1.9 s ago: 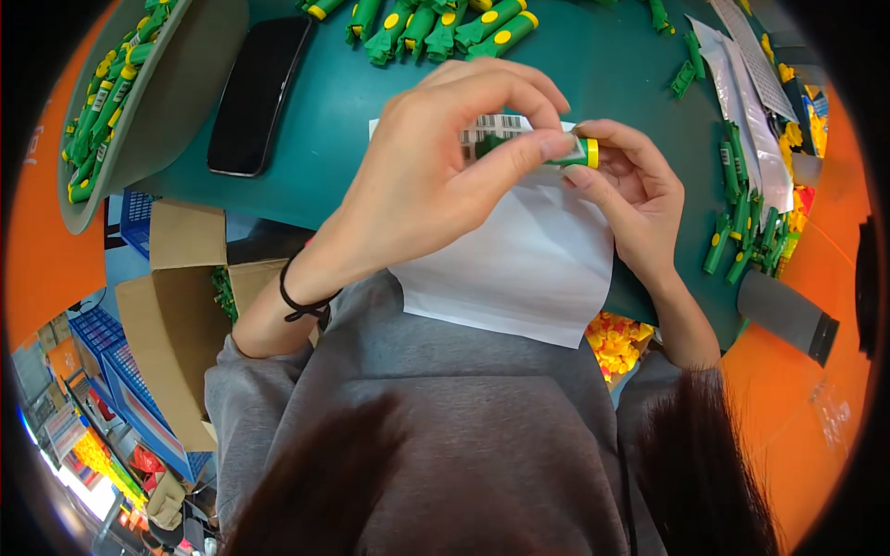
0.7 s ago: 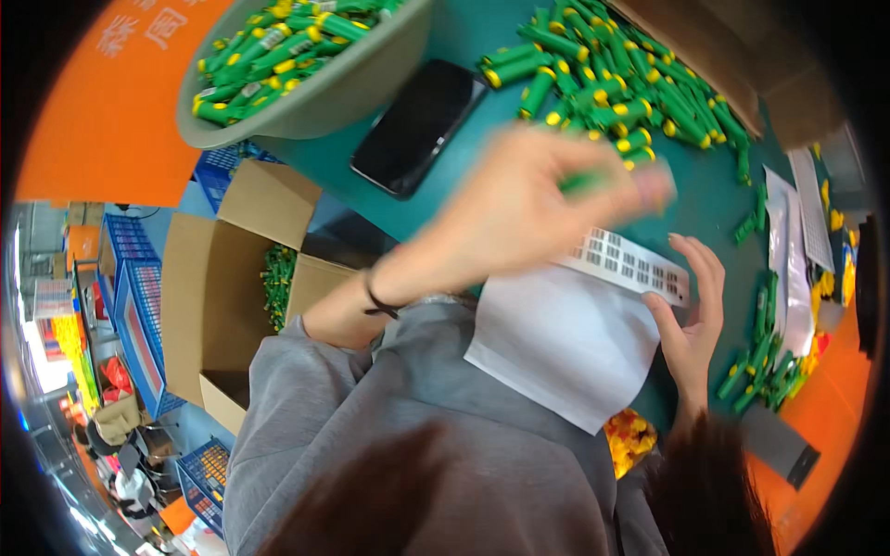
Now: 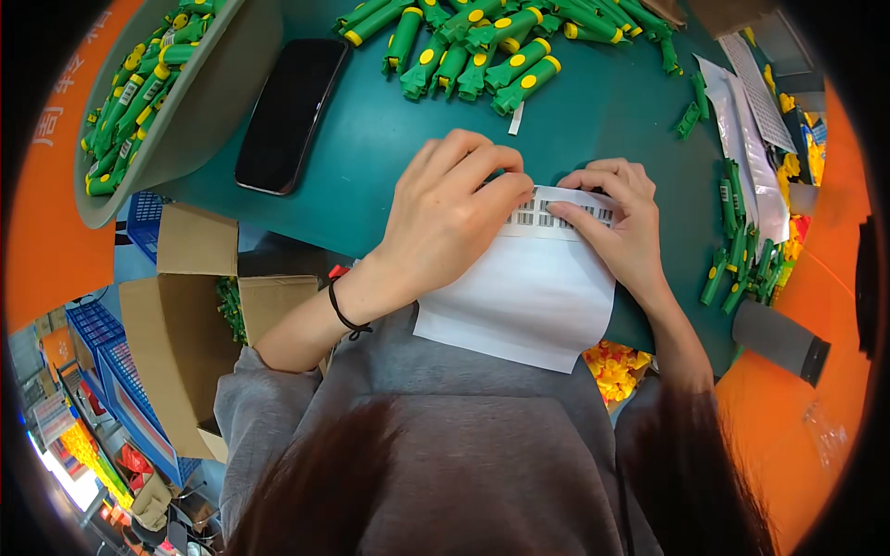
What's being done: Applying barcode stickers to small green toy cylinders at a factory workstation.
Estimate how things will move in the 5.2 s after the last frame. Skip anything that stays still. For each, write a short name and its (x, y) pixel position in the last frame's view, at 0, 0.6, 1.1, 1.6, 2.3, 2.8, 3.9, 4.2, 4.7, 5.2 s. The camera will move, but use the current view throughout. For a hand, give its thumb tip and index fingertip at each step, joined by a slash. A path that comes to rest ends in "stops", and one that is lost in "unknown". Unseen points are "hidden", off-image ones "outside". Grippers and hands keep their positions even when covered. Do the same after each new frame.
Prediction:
green toy cylinder with yellow cap: (527, 85) (565, 72) (564, 180) (554, 187) (556, 190) hidden hidden hidden hidden hidden
green toy cylinder with yellow cap: (517, 64) (517, 64) (517, 64) (517, 64) (517, 64) (517, 64) (567, 152) (557, 197) (562, 204) (561, 205)
left hand: (510, 200)/(517, 186) (514, 179)/(511, 168) (534, 177)/(532, 166) (560, 187)/(553, 175) (573, 192)/(561, 180) (227, 31)/(214, 30) (496, 171)/(496, 151) (545, 194)/(543, 181) (566, 204)/(563, 192) (567, 204)/(561, 194)
right hand: (561, 210)/(572, 186) (578, 96)/(577, 68) (588, 199)/(583, 157) (578, 209)/(580, 166) (576, 213)/(580, 165) (557, 196)/(558, 171) (595, 164)/(581, 133) (578, 218)/(583, 171) (577, 228)/(585, 177) (577, 228)/(584, 179)

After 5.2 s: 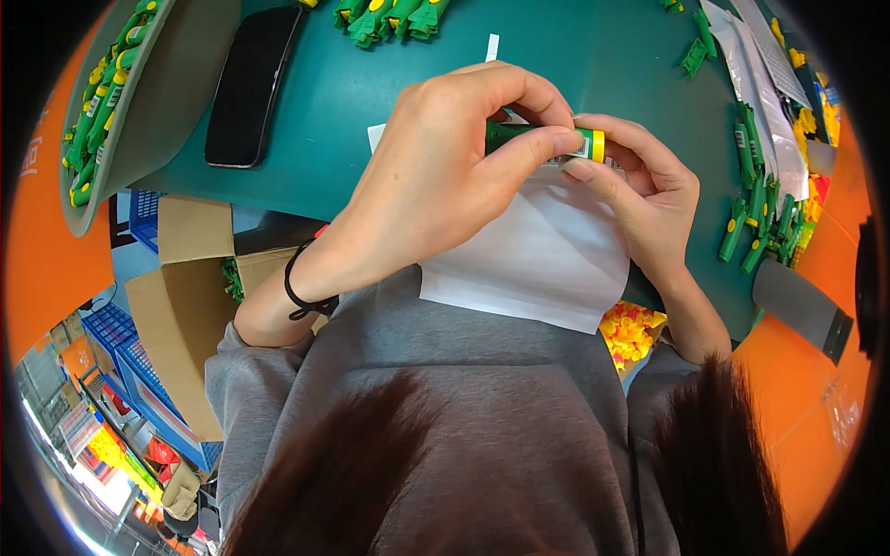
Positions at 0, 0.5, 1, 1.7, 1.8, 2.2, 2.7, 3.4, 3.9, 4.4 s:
green toy cylinder with yellow cap: outside outside outside outside outside (552, 83) (541, 145) (544, 144) hidden hidden
left hand: (556, 141)/(549, 131) (576, 144)/(559, 126) unknown
right hand: (573, 171)/(578, 115) (579, 180)/(586, 119) (554, 141)/(548, 117) outside outside (594, 117)/(574, 80) (567, 173)/(573, 122) (568, 173)/(572, 124) (555, 161)/(566, 104) (546, 154)/(542, 117)

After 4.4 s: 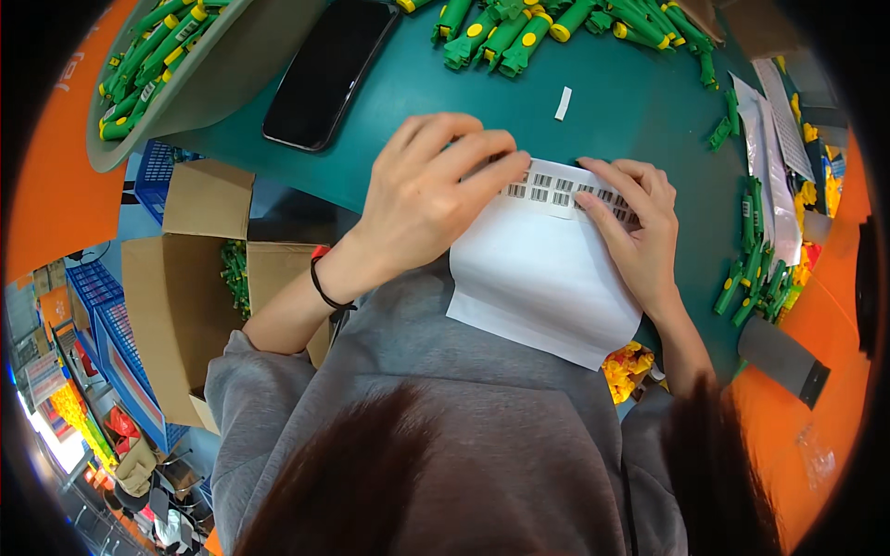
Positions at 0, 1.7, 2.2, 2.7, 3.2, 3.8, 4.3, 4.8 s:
green toy cylinder with yellow cap: (573, 17) (578, 186) (579, 191) (589, 189) hidden hidden hidden hidden
left hand: (497, 180)/(511, 160) (599, 189)/(596, 176) (593, 193)/(589, 181) (612, 193)/(597, 177) (315, 14)/outside (473, 182)/(487, 160) stops
right hand: (585, 203)/(588, 169) (601, 214)/(613, 165) (603, 218)/(615, 171) (614, 218)/(626, 172) (572, 201)/(571, 162) stops

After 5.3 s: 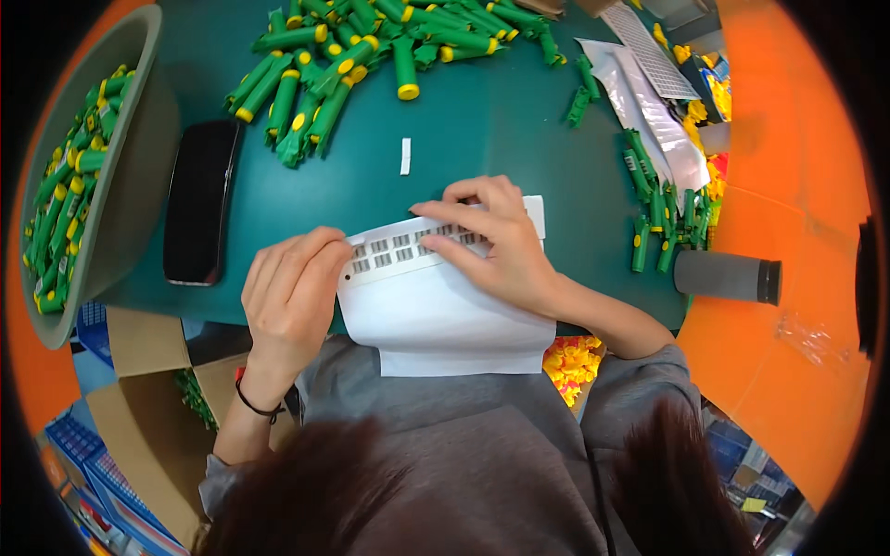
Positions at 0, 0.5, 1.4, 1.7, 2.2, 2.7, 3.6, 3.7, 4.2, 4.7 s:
green toy cylinder with yellow cap: (405, 67) (410, 49) (427, 256) (433, 251) (431, 250) (431, 250) (442, 239) (440, 244) hidden hidden
left hand: (335, 263)/(339, 245) (347, 249)/(342, 238) (426, 251)/(418, 241) (435, 248)/(428, 239) (437, 244)/(427, 237) (440, 246)/(429, 236) (456, 218)/(444, 237) (459, 217)/(450, 240) (67, 137)/(65, 120) (361, 279)/(345, 226)
right hand: (436, 241)/(425, 211) (414, 71)/(446, 45) (466, 264)/(456, 217) (467, 263)/(460, 219) (465, 262)/(461, 218) (467, 259)/(462, 218) (472, 253)/(465, 213) (470, 254)/(466, 209) (544, 234)/(553, 183) (541, 233)/(533, 199)

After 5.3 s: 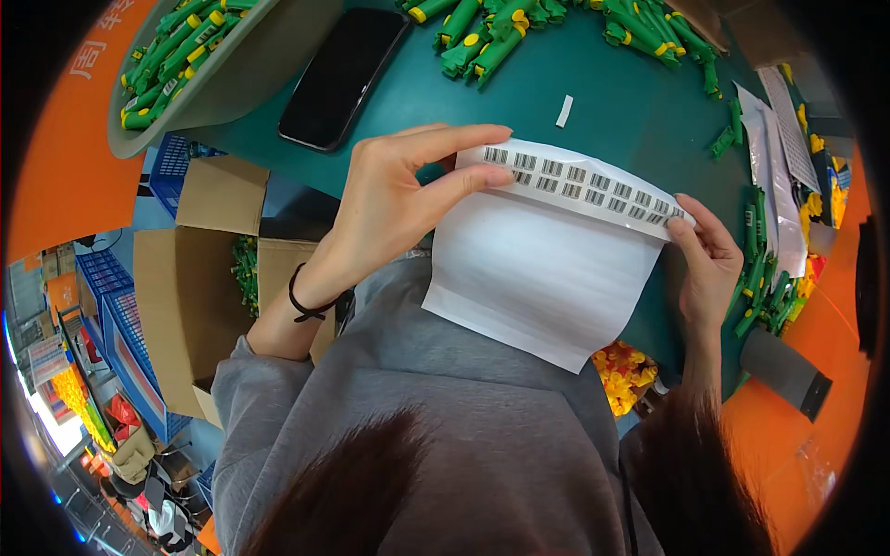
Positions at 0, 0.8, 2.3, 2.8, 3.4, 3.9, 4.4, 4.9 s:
left hand: (493, 176)/(499, 136) (486, 133)/(503, 107) (534, 159)/(550, 128) (531, 158)/(547, 129) (495, 142)/(498, 120) (489, 142)/(490, 114) stops
right hand: (670, 226)/(676, 197) (639, 186)/(642, 161) (584, 170)/(581, 137) (581, 172)/(576, 141) (592, 167)/(591, 138) (622, 182)/(614, 156) (635, 190)/(628, 158) (646, 203)/(646, 170)

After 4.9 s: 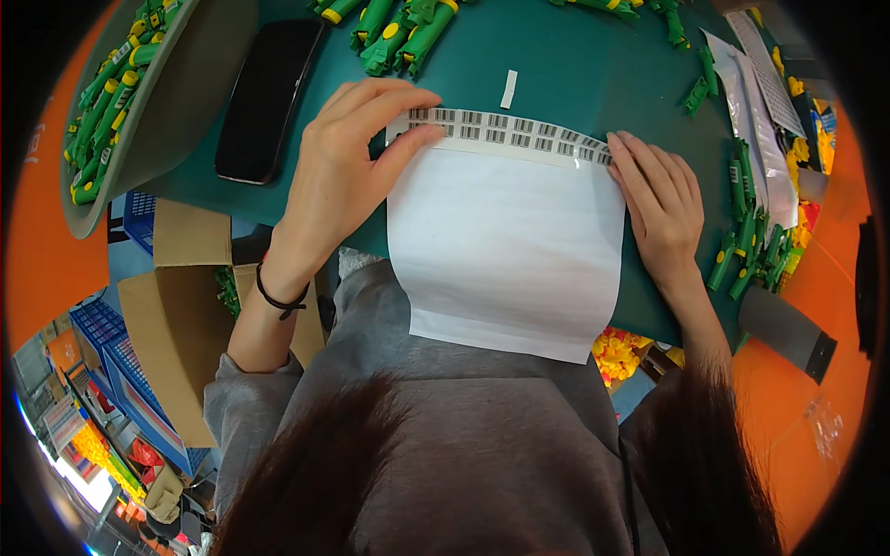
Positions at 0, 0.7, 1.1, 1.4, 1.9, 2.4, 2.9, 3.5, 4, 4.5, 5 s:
green toy cylinder with yellow cap: hidden outside outside outside outside (607, 138) (569, 169) (579, 160) (586, 132) (572, 174) (580, 173)
small barcode sticker: hidden hidden hidden hidden hidden (593, 136) (586, 56) hidden hidden (590, 136) (597, 133)
left hand: (433, 134)/(428, 100) (595, 152)/(601, 141) (595, 150)/(599, 140) (596, 159)/(598, 148) (579, 167)/(576, 156) (576, 148)/(578, 115) (586, 110)/(587, 83) (582, 169)/(587, 155) (561, 274)/(586, 259) (567, 139)/(569, 111) (574, 136)/(572, 125)
right hand: (622, 171)/(617, 137) (622, 166)/(626, 144) (624, 164)/(629, 139) (624, 164)/(630, 131) (601, 2)/outside (589, 185)/(592, 142) (573, 202)/(543, 158) (600, 186)/(600, 134) (625, 149)/(599, 116) (602, 184)/(592, 136) (611, 185)/(602, 138)

